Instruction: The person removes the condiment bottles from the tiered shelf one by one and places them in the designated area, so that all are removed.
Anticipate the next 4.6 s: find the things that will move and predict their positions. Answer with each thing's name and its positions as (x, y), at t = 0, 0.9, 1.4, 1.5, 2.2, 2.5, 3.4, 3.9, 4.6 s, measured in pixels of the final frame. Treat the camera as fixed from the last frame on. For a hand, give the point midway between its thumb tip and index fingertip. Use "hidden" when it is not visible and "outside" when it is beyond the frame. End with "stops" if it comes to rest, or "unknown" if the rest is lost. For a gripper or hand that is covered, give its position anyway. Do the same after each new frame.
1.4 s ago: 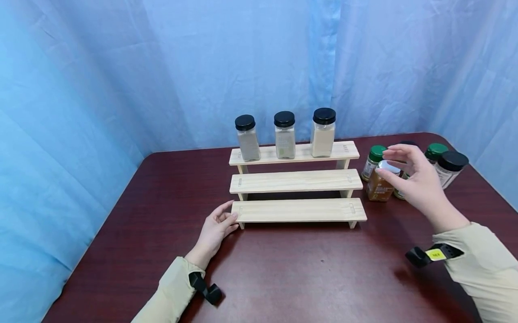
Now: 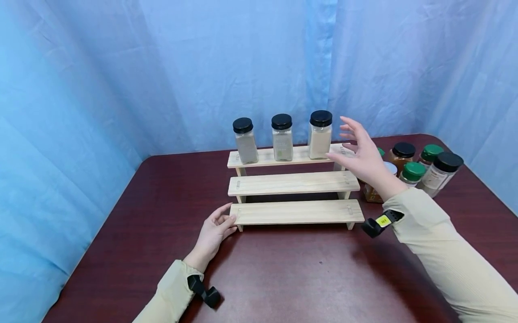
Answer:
black-lidded square jar of cream powder: (320, 135) (320, 135) (320, 135) (320, 135) (321, 138) (325, 144) (356, 178) (375, 193) (391, 202)
right hand: (336, 135) (325, 133) (324, 133) (324, 132) (324, 135) (329, 139) (362, 176) (382, 192) (397, 199)

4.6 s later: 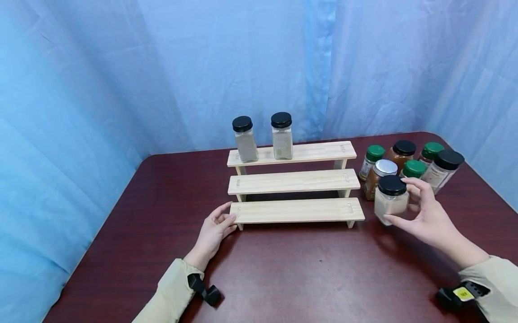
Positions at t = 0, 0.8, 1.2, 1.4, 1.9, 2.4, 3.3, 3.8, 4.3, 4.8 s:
right hand: (397, 197) (393, 200) (399, 200) (399, 199) (400, 198) (399, 199) (404, 187) (391, 166) (340, 141) (303, 134)

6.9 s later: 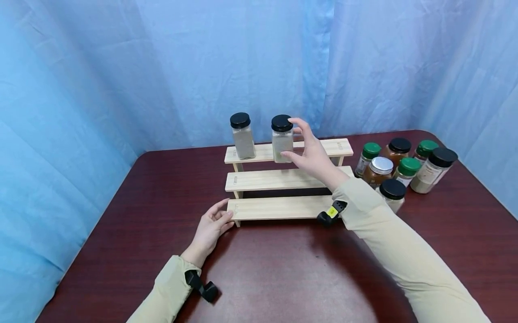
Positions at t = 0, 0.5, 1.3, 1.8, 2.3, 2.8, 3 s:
black-lidded square jar of pale grey-green powder: (282, 139) (284, 148) (286, 168) (294, 175) (311, 180) (333, 185) (349, 181)
right hand: (289, 137) (291, 147) (294, 167) (305, 175) (323, 181) (345, 186) (361, 182)

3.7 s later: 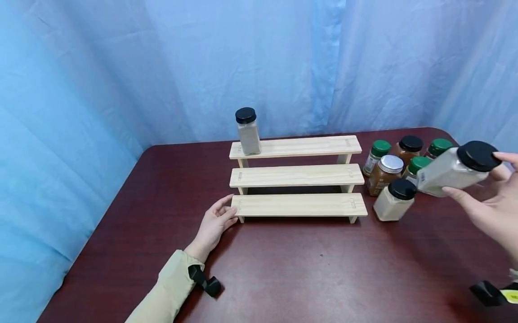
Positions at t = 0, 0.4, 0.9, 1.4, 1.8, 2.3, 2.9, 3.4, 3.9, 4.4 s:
black-lidded square jar of pale grey-green powder: (456, 170) (452, 186) (430, 199) (428, 201) (432, 202) (431, 200) stops
right hand: (463, 167) (463, 183) (437, 196) (434, 196) (441, 196) (444, 195) (444, 195) (450, 180) (441, 164) (371, 151)

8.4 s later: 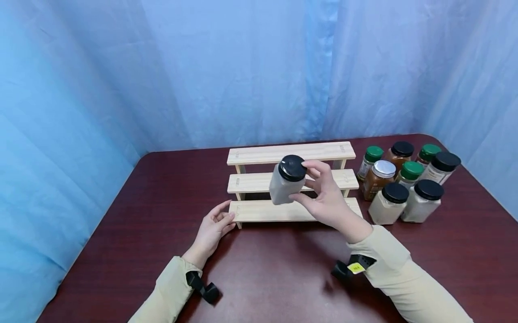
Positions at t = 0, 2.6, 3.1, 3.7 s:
black-lidded square jar of grey powder: (287, 180) (462, 205) (456, 206) (454, 201)
right hand: (301, 180) (471, 194) (463, 194) (464, 192)

